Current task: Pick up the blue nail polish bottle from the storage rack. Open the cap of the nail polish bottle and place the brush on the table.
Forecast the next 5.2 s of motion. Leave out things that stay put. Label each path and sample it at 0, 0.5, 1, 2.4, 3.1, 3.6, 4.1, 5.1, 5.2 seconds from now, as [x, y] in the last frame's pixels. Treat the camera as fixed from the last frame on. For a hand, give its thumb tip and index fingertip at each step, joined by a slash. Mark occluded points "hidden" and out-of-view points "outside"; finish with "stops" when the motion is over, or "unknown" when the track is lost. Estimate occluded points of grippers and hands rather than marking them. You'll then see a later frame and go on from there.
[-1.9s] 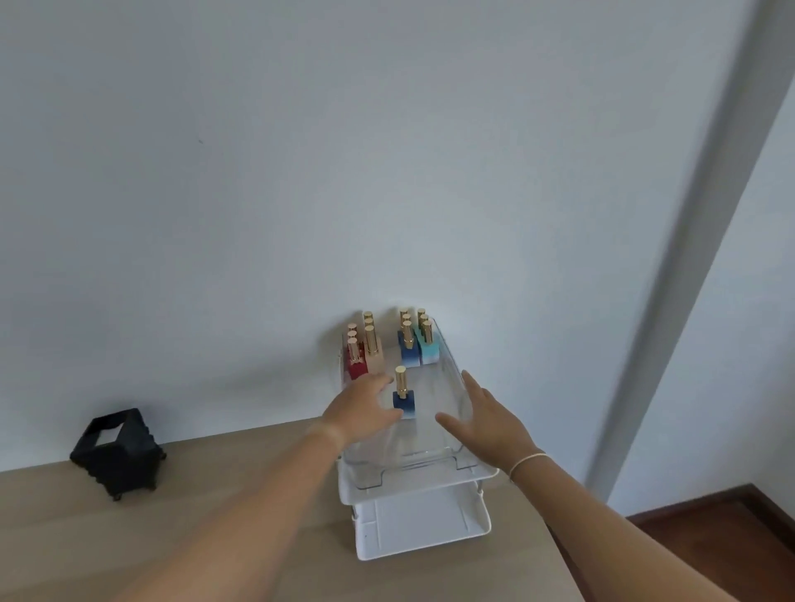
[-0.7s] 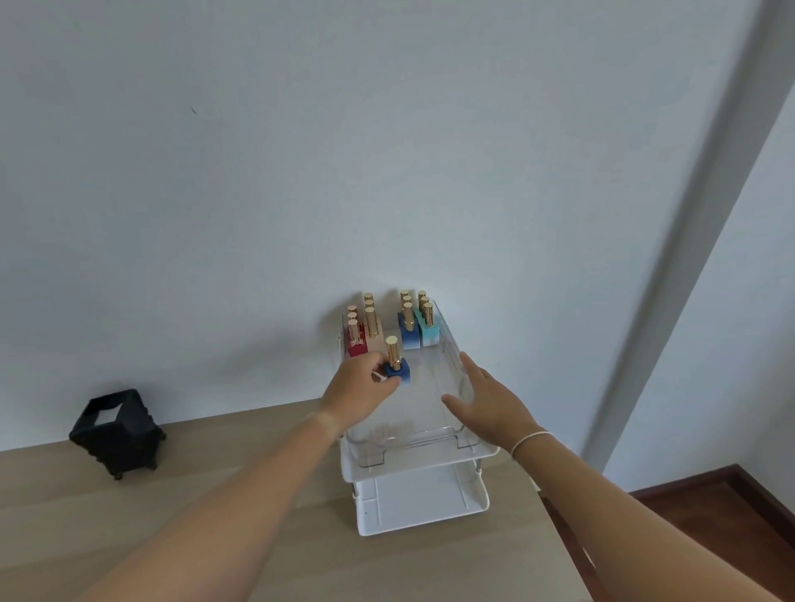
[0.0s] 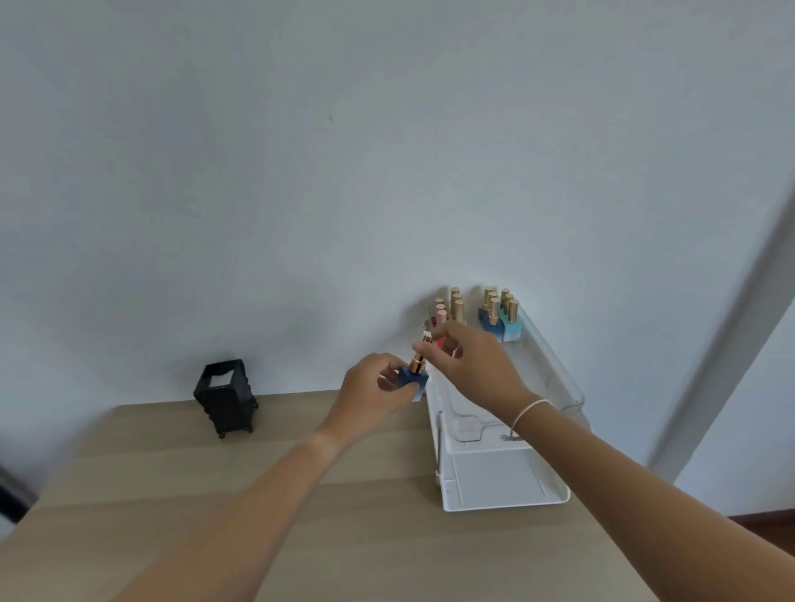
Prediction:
blue nail polish bottle: [412, 381] [276, 423] [199, 446] [192, 442] [196, 441] [203, 443] [205, 442] [222, 466] [224, 466]
gold nail polish cap with brush: [421, 354] [287, 391] [213, 418] [206, 392] [210, 396] [220, 394] [224, 394] [314, 449] [311, 447]
left hand: [419, 384]/[416, 376] [281, 426]/[280, 413] [207, 450]/[212, 437] [199, 446]/[199, 433] [203, 446]/[205, 433] [207, 448]/[210, 434] [209, 446]/[213, 433] [219, 473]/[225, 461] [223, 472]/[227, 459]
right hand: [414, 342]/[427, 339] [276, 378]/[283, 366] [200, 403]/[224, 397] [207, 387]/[205, 390] [211, 390]/[210, 392] [219, 388]/[221, 390] [226, 389]/[225, 392] [314, 457]/[318, 452] [316, 452]/[316, 450]

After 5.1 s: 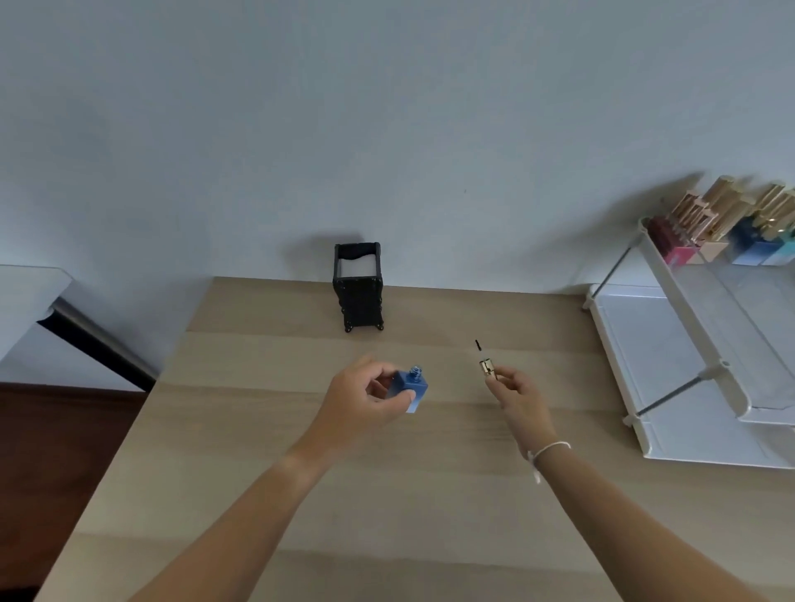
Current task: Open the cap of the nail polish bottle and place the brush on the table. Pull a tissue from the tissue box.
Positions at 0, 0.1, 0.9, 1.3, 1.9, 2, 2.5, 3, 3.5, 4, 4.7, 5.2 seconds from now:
blue nail polish bottle: [410, 387] [409, 386] [410, 373] [406, 372] [382, 377] [376, 375] [342, 355] stops
gold nail polish cap with brush: [488, 369] [479, 363] [468, 354] [469, 355] [463, 357] stops
white tissue: [358, 266] [358, 266] [358, 266] [358, 266] [358, 266] [358, 266] [358, 266] [358, 266] [351, 268] [355, 244] [352, 249] [351, 259]
left hand: [406, 395]/[410, 380] [407, 392]/[411, 378] [412, 378]/[417, 362] [408, 377]/[413, 362] [383, 383]/[386, 367] [378, 381]/[379, 365] [345, 361]/[347, 341] [346, 364]/[347, 349] [347, 369]/[348, 353] [349, 361]/[349, 348] [341, 371]/[340, 356] [342, 364]/[341, 349]
right hand: [486, 376]/[486, 370] [482, 369]/[480, 367] [463, 365]/[464, 356] [463, 369]/[465, 353] [481, 307]/[487, 288] [457, 282]/[457, 269] [366, 264]/[366, 253] [365, 268]/[364, 255] [374, 260]/[366, 268] [373, 239]/[369, 243] [371, 243]/[369, 248] [373, 255]/[366, 260]

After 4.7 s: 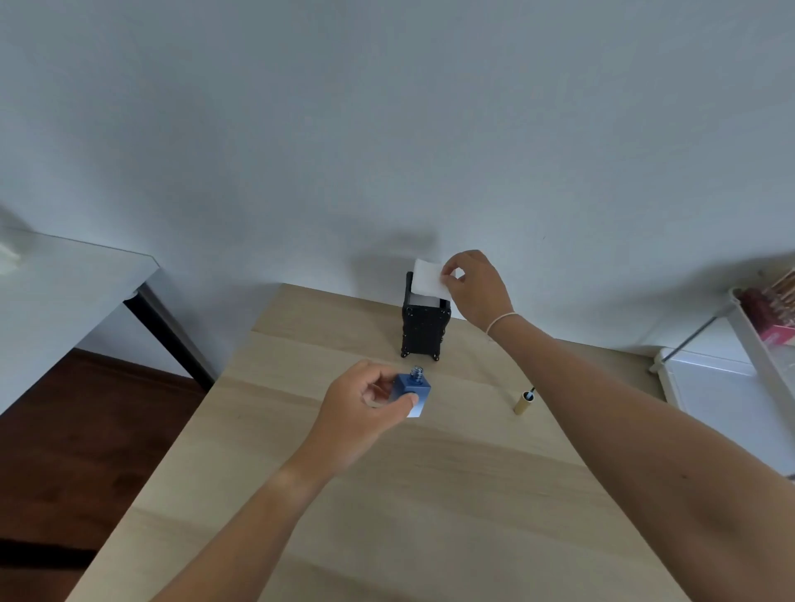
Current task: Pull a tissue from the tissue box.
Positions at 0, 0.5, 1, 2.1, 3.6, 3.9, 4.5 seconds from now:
right hand: [447, 275]/[443, 279] [443, 287]/[436, 290] [427, 293]/[425, 293] [412, 291]/[421, 303] [440, 292]/[429, 288] [439, 295]/[421, 296] [429, 300]/[422, 297]

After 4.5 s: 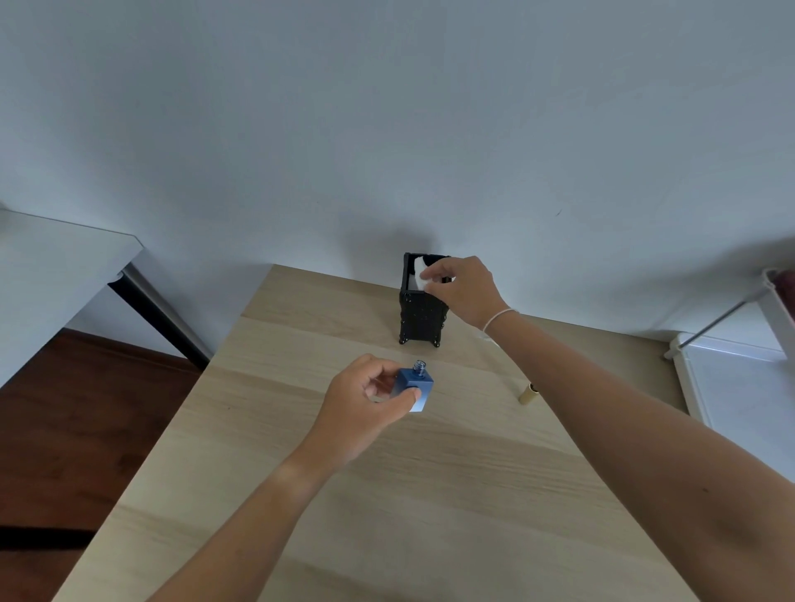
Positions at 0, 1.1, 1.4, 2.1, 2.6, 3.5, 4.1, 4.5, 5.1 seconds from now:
white tissue: [422, 273] [426, 277] [423, 278] [424, 277] [424, 278] [418, 277] [427, 277] [429, 275] [450, 276]
right hand: [429, 284]/[421, 281] [446, 285]/[423, 275] [440, 277]/[426, 282] [438, 276]/[427, 278] [446, 277]/[434, 270] [433, 274]/[428, 272] [435, 276]/[430, 280] [437, 272]/[431, 274] [461, 257]/[451, 262]

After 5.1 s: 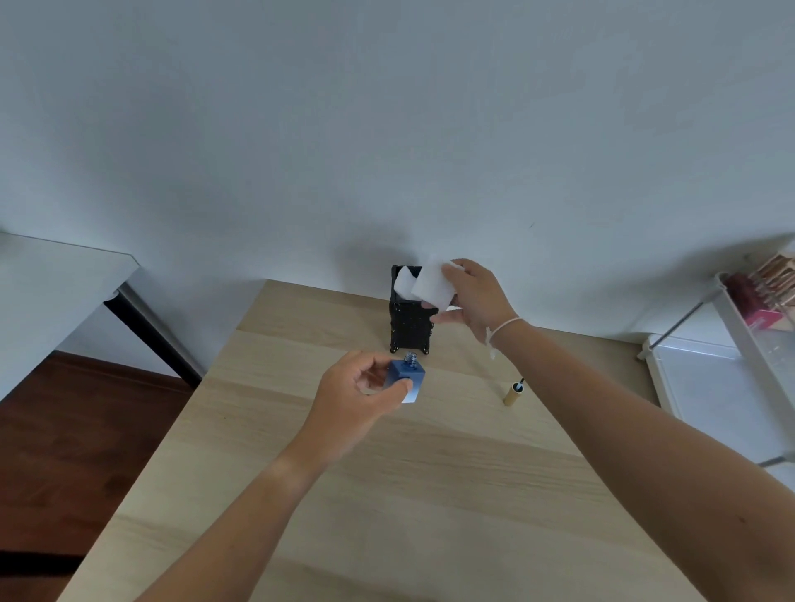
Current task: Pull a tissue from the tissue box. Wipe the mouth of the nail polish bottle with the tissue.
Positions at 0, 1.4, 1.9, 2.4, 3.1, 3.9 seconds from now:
blue nail polish bottle: [406, 379] [418, 400] [425, 393] [441, 399] [433, 391] [459, 407]
white tissue: [434, 284] [466, 352] [462, 364] [457, 355] [464, 372] [491, 382]
left hand: [407, 384]/[410, 369] [416, 405]/[417, 386] [420, 395]/[426, 372] [441, 393]/[452, 387] [443, 394]/[443, 377] [460, 401]/[476, 409]
right hand: [443, 267]/[434, 272] [486, 354]/[448, 333] [478, 352]/[470, 337] [462, 356]/[439, 343] [472, 387]/[452, 376] [478, 387]/[456, 376]

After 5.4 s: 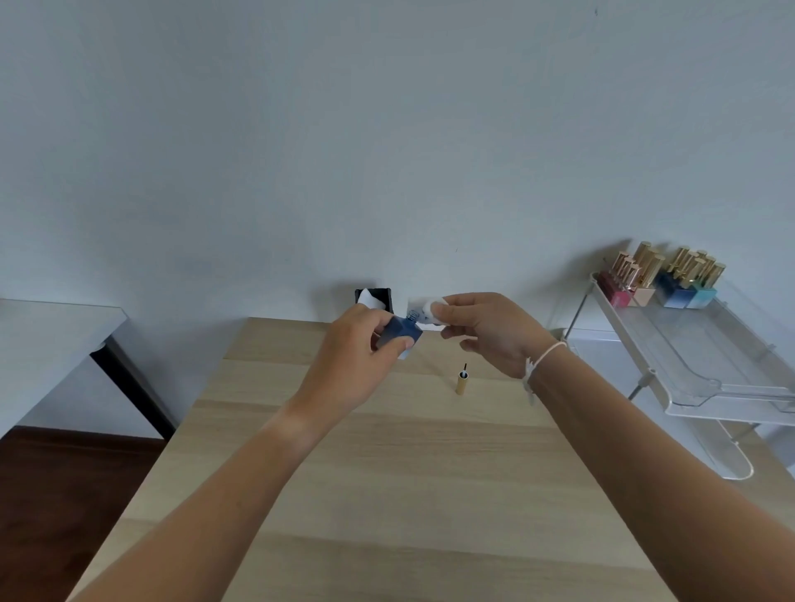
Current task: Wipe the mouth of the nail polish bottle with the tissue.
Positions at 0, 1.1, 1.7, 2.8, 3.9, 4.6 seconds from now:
blue nail polish bottle: [400, 334] [398, 341] [399, 340] [405, 338] [403, 348] [416, 356]
white tissue: [426, 313] [413, 320] [418, 324] [427, 326] [419, 334] [437, 340]
left hand: [409, 335]/[405, 330] [410, 343]/[405, 338] [408, 344]/[402, 341] [414, 343]/[411, 333] [415, 351]/[409, 334] [423, 366]/[427, 349]
right hand: [427, 308]/[420, 311] [410, 324]/[441, 339] [413, 328]/[422, 336] [429, 330]/[420, 327] [419, 336]/[461, 336] [436, 336]/[426, 341]

